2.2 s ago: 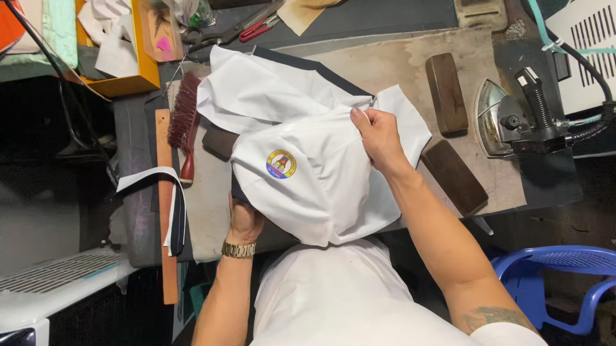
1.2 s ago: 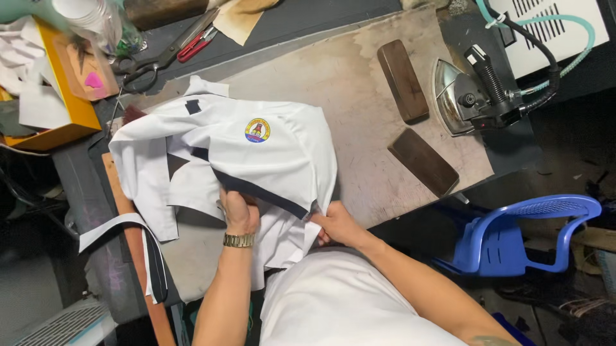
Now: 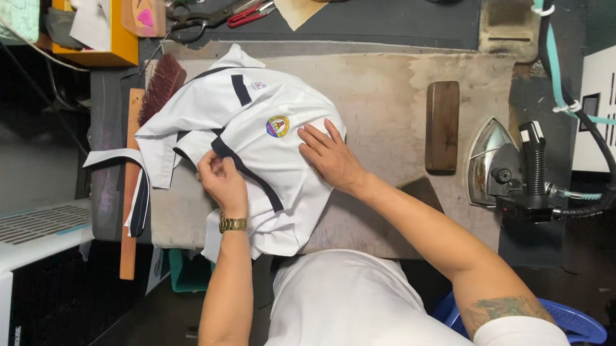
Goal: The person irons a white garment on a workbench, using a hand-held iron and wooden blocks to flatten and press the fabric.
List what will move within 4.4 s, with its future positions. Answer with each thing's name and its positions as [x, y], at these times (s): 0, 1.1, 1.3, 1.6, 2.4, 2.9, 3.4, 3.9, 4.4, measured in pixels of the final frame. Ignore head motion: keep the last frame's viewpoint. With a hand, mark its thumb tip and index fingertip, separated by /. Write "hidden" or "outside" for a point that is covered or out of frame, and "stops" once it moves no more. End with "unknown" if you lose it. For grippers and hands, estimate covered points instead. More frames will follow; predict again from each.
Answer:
left hand: [228, 159]/[215, 153] [291, 149]/[295, 126] [302, 171]/[300, 139] [311, 181]/[309, 143] [307, 174]/[306, 134] [302, 188]/[295, 127] [300, 188]/[294, 132] [306, 158]/[312, 134] [323, 145]/[332, 118]
right hand: [306, 154]/[303, 147] [297, 172]/[300, 135] [293, 181]/[300, 138] [293, 183]/[304, 137] [506, 189]/[529, 184] [502, 205]/[522, 177] [358, 165]/[355, 159] [316, 156]/[318, 143] [347, 133]/[348, 115]

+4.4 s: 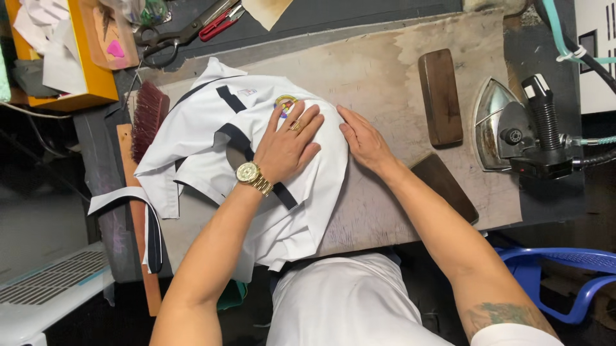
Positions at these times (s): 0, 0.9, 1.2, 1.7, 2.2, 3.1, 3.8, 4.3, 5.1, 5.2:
white shirt with navy trim and badge: [250, 159] [266, 164] [281, 160] [292, 170] [288, 168] [278, 164] [270, 163] stops
steam iron: [515, 132] [515, 132] [515, 132] [515, 132] [515, 132] [515, 132] [515, 132] [534, 135] [385, 144] [388, 150]
grey padded pressing cushion: [236, 157] [247, 190] [271, 178] [275, 154] stops
left hand: [321, 144]/[324, 114] [234, 156]/[235, 142] [261, 141]/[264, 136] [269, 161]/[255, 147] [347, 146]/[359, 126] [354, 144]/[363, 123] [355, 170]/[355, 114] [355, 167]/[351, 105] [354, 170]/[343, 106] [356, 169]/[343, 103]
right hand: [343, 126]/[339, 108] [364, 135]/[362, 118] [367, 197]/[362, 190] [389, 214]/[393, 204] [386, 194]/[388, 186] [351, 164]/[359, 102] [508, 148]/[539, 130] [554, 108]/[559, 123] [381, 96]/[402, 119] [377, 102]/[402, 128]

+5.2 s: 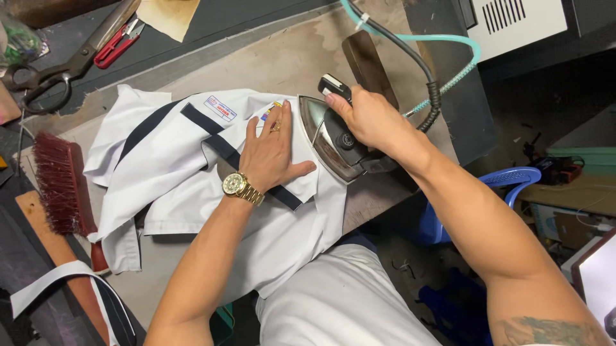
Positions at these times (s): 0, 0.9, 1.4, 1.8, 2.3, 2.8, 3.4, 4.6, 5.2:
white shirt with navy trim and badge: [219, 178] [219, 178] [219, 178] [219, 178] [219, 178] [219, 178] [240, 178] [259, 202] [273, 195]
steam iron: [342, 137] [351, 125] [449, 96] stops
dark wooden block: [405, 161] [405, 161] [405, 161] [396, 159] [313, 107] [391, 156] [409, 161] stops
grey padded pressing cushion: [231, 172] [231, 172] [231, 172] [231, 172] [231, 172] [231, 172] [245, 191] [210, 245] [202, 230]
left hand: [318, 164]/[287, 103] [313, 169]/[286, 107] [316, 170]/[291, 108] [317, 168]/[289, 109] [317, 169]/[282, 106] [311, 165]/[292, 123] [241, 170]/[243, 162] [217, 251]/[237, 238] [206, 257]/[233, 226]
right hand: [325, 96]/[352, 114] [340, 80]/[360, 96] [459, 60]/[464, 83] [380, 168]/[385, 151] [298, 117]/[299, 100] [378, 166]/[384, 153] [339, 180]/[357, 185] [331, 127]/[333, 115] [248, 273]/[245, 269]

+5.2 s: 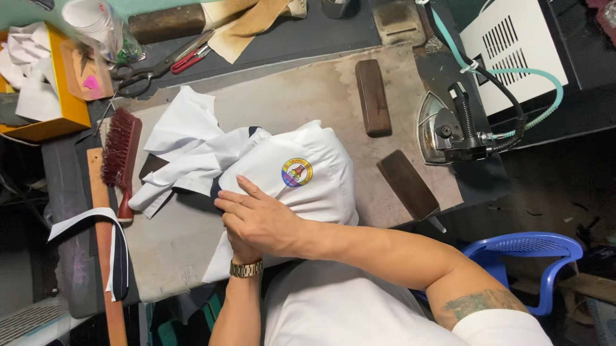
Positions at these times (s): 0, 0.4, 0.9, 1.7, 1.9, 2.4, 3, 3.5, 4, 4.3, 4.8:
white shirt with navy trim and badge: [269, 178] [204, 196] [249, 188] [266, 174] stops
grey padded pressing cushion: [206, 191] [205, 184] [203, 177] [246, 162] stops
left hand: [199, 195]/[226, 180] [104, 212]/[129, 187] [200, 170]/[219, 163] [252, 167]/[243, 157] [289, 161]/[290, 145] [330, 163]/[329, 138] [335, 169]/[326, 135] [336, 179]/[320, 134] [324, 168]/[315, 132] [322, 166]/[332, 141] [332, 177]/[321, 137]
right hand: [227, 219]/[226, 214] [287, 124]/[257, 113] [329, 160]/[298, 163] [286, 178]/[290, 162] [286, 180]/[288, 171] [325, 199]/[343, 183] [320, 220]/[325, 225] [324, 223]/[336, 233] [329, 180]/[323, 133] [330, 182]/[322, 131] [333, 187]/[319, 131]

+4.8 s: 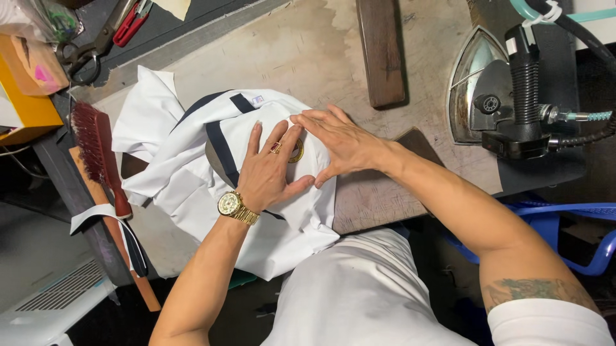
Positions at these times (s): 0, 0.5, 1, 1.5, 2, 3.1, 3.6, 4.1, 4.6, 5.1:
left hand: [314, 178]/[298, 126] [314, 181]/[295, 124] [315, 183]/[306, 129] [313, 180]/[291, 119] [279, 163]/[256, 124] [322, 156]/[326, 128] [325, 170]/[310, 116] [325, 173]/[307, 114] [326, 173]/[313, 120] [326, 176]/[310, 120]
right hand: [315, 191]/[296, 117] [306, 174]/[298, 116] [303, 183]/[295, 110] [306, 176]/[302, 117] [312, 170]/[328, 119] [265, 226]/[271, 227] [264, 215]/[262, 214] [271, 231]/[267, 229] [315, 208]/[323, 191] [329, 192]/[328, 180]

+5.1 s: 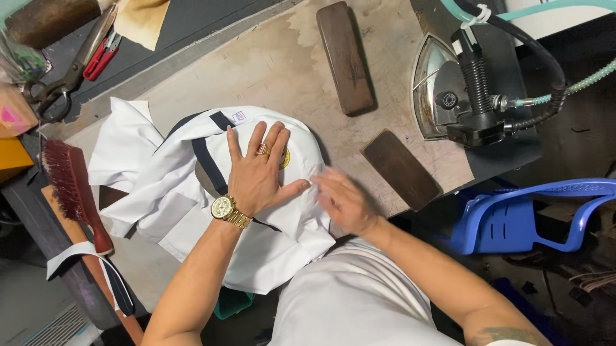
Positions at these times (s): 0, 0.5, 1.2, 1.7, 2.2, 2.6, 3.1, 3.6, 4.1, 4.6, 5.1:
steam iron: [454, 94] [454, 94] [454, 94] [454, 94] [411, 159] [343, 180] [336, 170] [338, 162] [330, 158] [454, 100] [450, 98]
dark wooden block: [401, 169] [401, 169] [401, 169] [401, 169] [401, 169] [401, 169] [401, 169] [401, 169] [401, 169] [401, 169] [364, 158]
left hand: [309, 182]/[286, 130] [306, 183]/[285, 130] [303, 183]/[285, 128] [303, 187]/[279, 127] stops
right hand: [313, 197]/[311, 185] [297, 174]/[294, 122] [308, 183]/[316, 137] [451, 135]/[462, 110] [416, 143]/[419, 126] [330, 173]/[344, 160] [317, 148]/[343, 147] [317, 136]/[345, 138] [322, 135]/[345, 137] [453, 63]/[464, 77] [351, 176]/[358, 156]

